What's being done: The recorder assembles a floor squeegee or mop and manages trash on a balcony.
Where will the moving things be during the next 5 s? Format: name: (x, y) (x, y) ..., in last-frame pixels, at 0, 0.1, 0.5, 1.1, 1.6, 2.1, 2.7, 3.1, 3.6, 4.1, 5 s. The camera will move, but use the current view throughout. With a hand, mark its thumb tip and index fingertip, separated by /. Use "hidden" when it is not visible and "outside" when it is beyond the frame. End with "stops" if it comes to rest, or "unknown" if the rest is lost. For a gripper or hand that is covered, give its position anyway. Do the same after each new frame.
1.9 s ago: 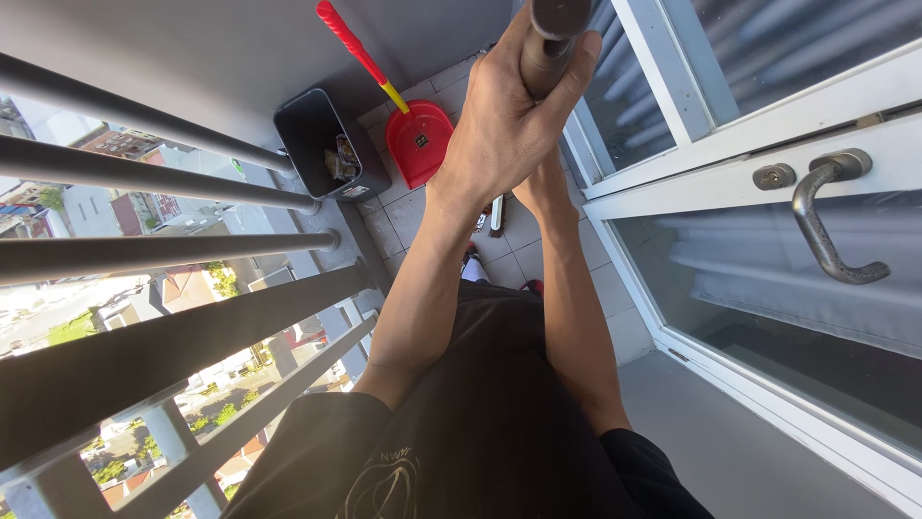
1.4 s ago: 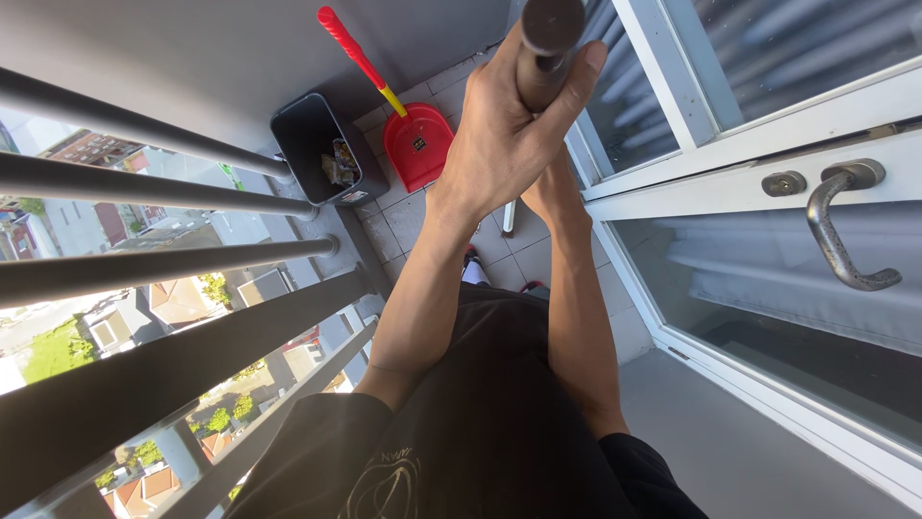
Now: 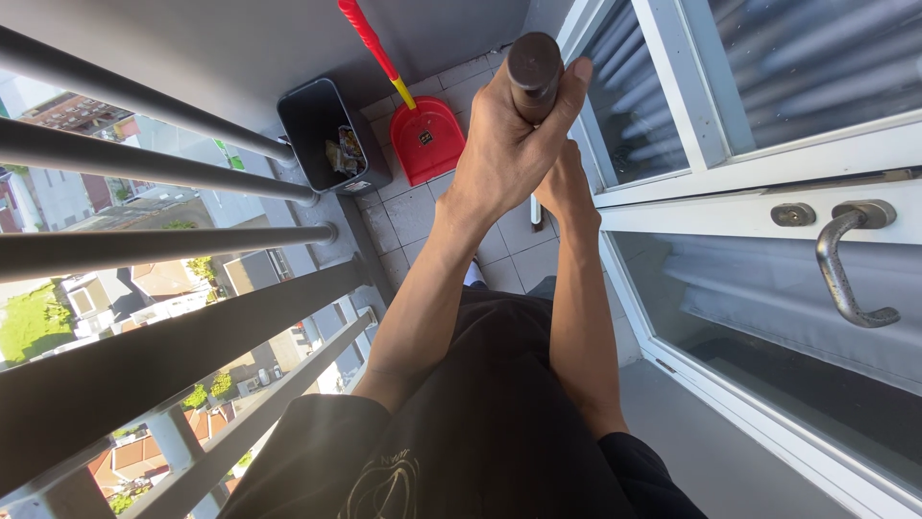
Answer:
white broom with brown grip: (533, 101) (530, 96) (526, 90) (569, 118) (615, 135) (660, 157) (664, 155) (626, 134) (586, 114) (562, 105) (544, 79)
left hand: (584, 80)/(564, 101) (582, 80)/(564, 93) (581, 77)/(563, 78) (645, 121)/(619, 112) (722, 153)/(695, 133) (793, 172)/(759, 156) (792, 165)/(756, 167) (754, 131)/(723, 141) (691, 106)/(663, 119) (654, 100)/(635, 96) (618, 80)/(602, 59)
right hand: (525, 158)/(534, 147) (511, 153)/(526, 119) (502, 154)/(531, 106) (525, 181)/(545, 130) (562, 200)/(579, 146) (601, 200)/(613, 151) (622, 188)/(626, 160) (602, 182)/(609, 174) (566, 180)/(573, 171) (538, 178)/(546, 161) (535, 177)/(543, 167)

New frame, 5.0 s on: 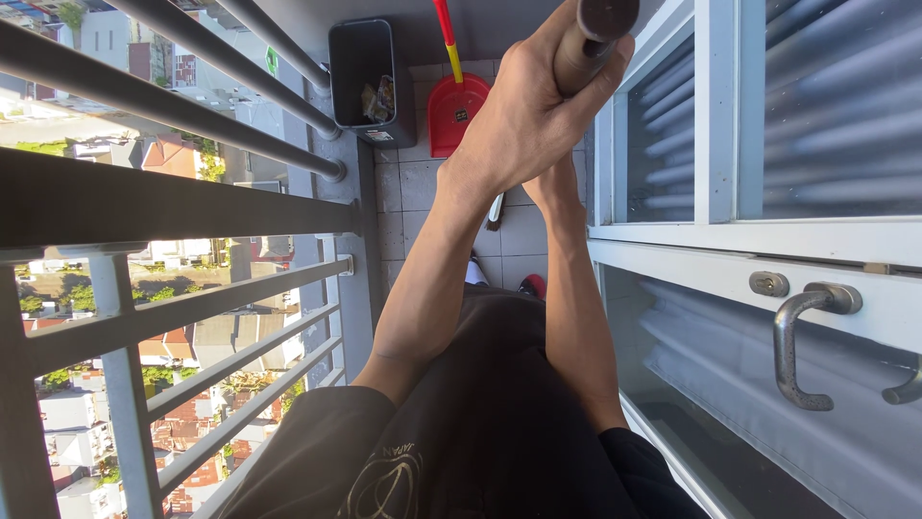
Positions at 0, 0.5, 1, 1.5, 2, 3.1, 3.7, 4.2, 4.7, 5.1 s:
white broom with brown grip: (575, 68) (574, 68) (529, 64) (518, 77) (516, 72) (528, 77) (532, 74) (577, 105) (569, 112) (588, 123)
left hand: (627, 61)/(621, 39) (622, 55)/(617, 27) (570, 49)/(557, 55) (555, 65)/(538, 86) (552, 60)/(533, 84) (559, 81)/(556, 66) (561, 76)/(555, 61) (618, 120)/(614, 88) (648, 114)/(621, 129) (674, 123)/(645, 150)
right hand: (542, 173)/(553, 167) (520, 156)/(533, 151) (512, 153)/(524, 151) (518, 165)/(529, 178) (512, 163)/(525, 182) (484, 151)/(501, 138) (473, 143)/(498, 119) (495, 160)/(525, 129) (541, 170)/(557, 156) (577, 175)/(584, 170)

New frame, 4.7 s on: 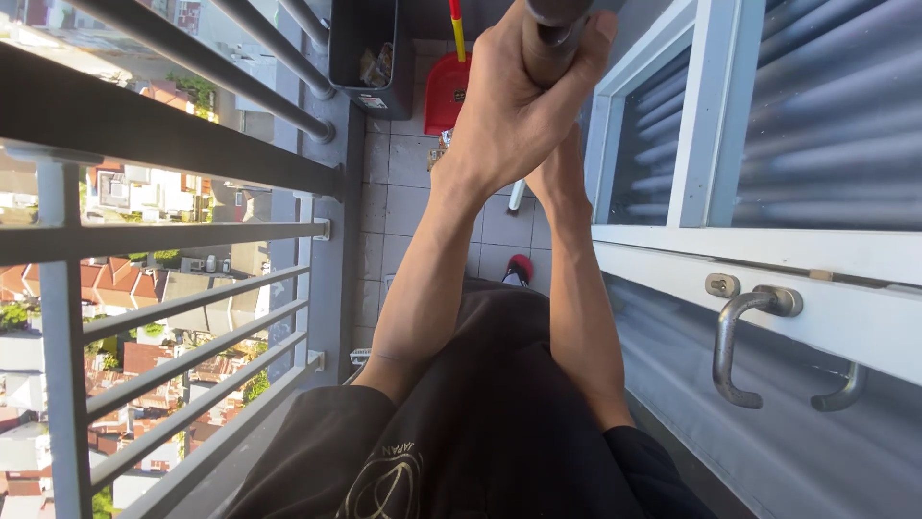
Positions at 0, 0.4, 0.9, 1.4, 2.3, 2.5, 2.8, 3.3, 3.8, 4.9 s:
white broom with brown grip: (545, 61) (563, 77) (563, 74) (530, 61) (488, 45) (496, 43) (521, 41) (577, 44) (604, 32) (597, 21)
left hand: (606, 42)/(580, 59) (634, 62)/(605, 92) (631, 58)/(614, 83) (582, 40)/(566, 69) (513, 28)/(504, 38) (523, 27)/(516, 29) (554, 25)/(550, 14) (622, 31)/outside (681, 10)/(660, 9) outside/(646, 17)
right hand: (518, 133)/(535, 121) (553, 144)/(560, 140) (556, 147)/(565, 156) (530, 136)/(539, 147) (477, 127)/(488, 120) (475, 124)/(489, 105) (476, 128)/(512, 81) (509, 139)/(533, 102) (542, 135)/(580, 79) (555, 126)/(563, 123)

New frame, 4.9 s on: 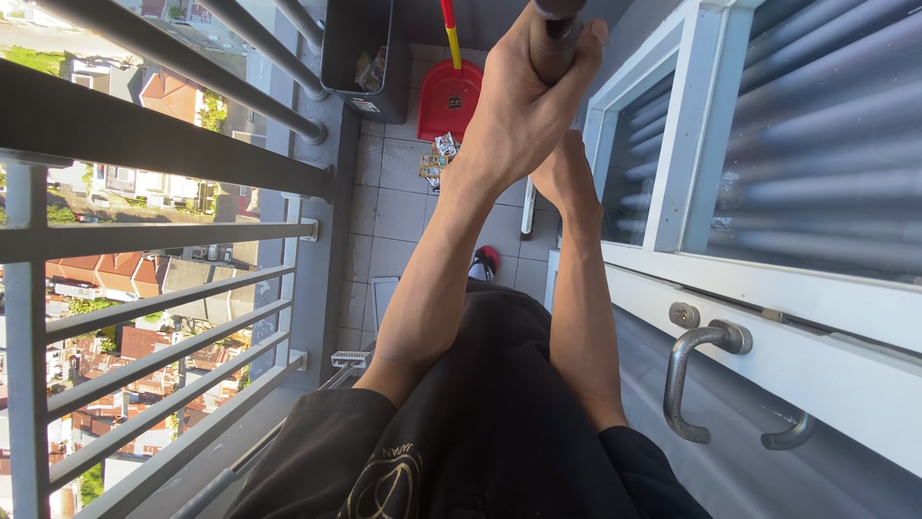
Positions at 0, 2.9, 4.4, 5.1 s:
white broom with brown grip: (552, 55) (500, 103) (551, 97) (569, 102)
left hand: (600, 44)/(581, 62) (519, 104)/(513, 104) (583, 118)/(579, 99) (587, 126)/(591, 63)
right hand: (521, 149)/(530, 147) (492, 167)/(514, 136) (490, 173)/(519, 136) (488, 177)/(514, 142)

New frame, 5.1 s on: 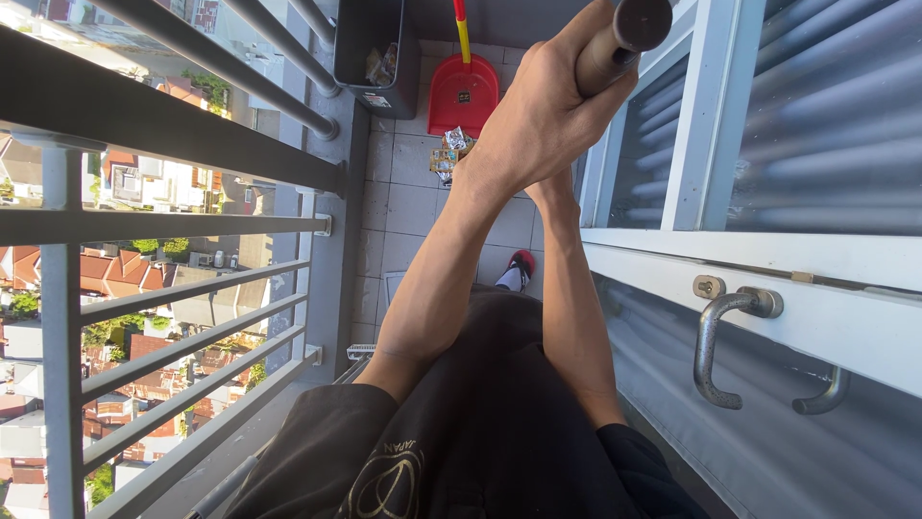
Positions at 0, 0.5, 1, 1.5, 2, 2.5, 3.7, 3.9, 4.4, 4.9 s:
white broom with brown grip: (598, 69) (592, 75) (559, 70) (547, 62) (513, 26) outside outside outside outside (382, 32)
left hand: (629, 77)/(634, 13) (631, 78)/(630, 36) (610, 59)/(593, 77) (589, 49)/(574, 72) (543, 8)/(527, 28) outside outside outside outside (422, 24)/outside
right hand: (510, 156)/(535, 121) (511, 161)/(540, 121) (530, 152)/(545, 140) (530, 145)/(537, 147) (488, 126)/(498, 121) (444, 106)/(470, 63) (435, 84)/(444, 14) (429, 87)/(427, 16) (454, 58)/(458, 48) outside

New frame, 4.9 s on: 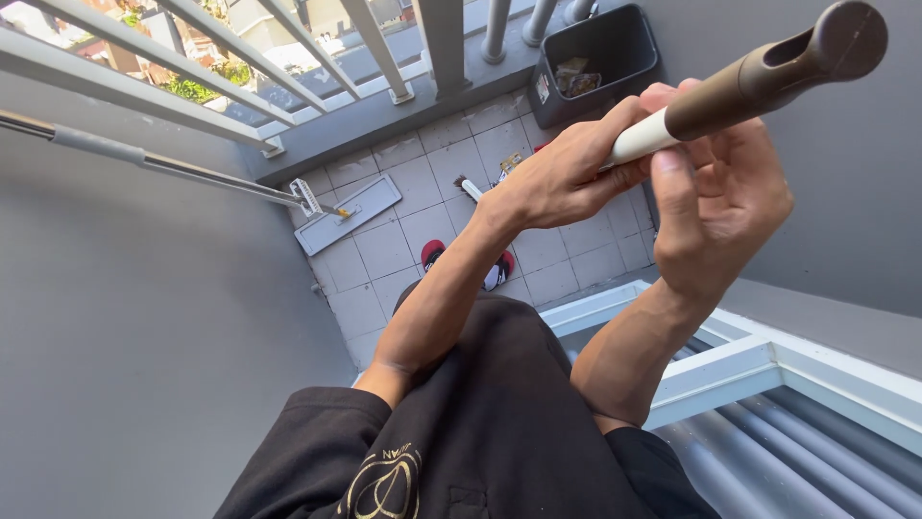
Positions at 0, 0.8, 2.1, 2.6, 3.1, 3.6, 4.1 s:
white broom with brown grip: (634, 144) (476, 171) (532, 173) (582, 160) (647, 152) (687, 156) (702, 163)
left hand: (654, 170)/(669, 117) (523, 184)/(535, 125) (562, 177)/(541, 172) (606, 161)/(582, 159) (660, 153)/(639, 152) (706, 154)/(687, 150) (721, 157)/(718, 146)
right hand: (669, 152)/(690, 96) (460, 156)/(507, 128) (565, 129)/(585, 176) (632, 100)/(655, 153) (717, 87)/(738, 149) (768, 93)/(792, 138) (778, 109)/(797, 112)

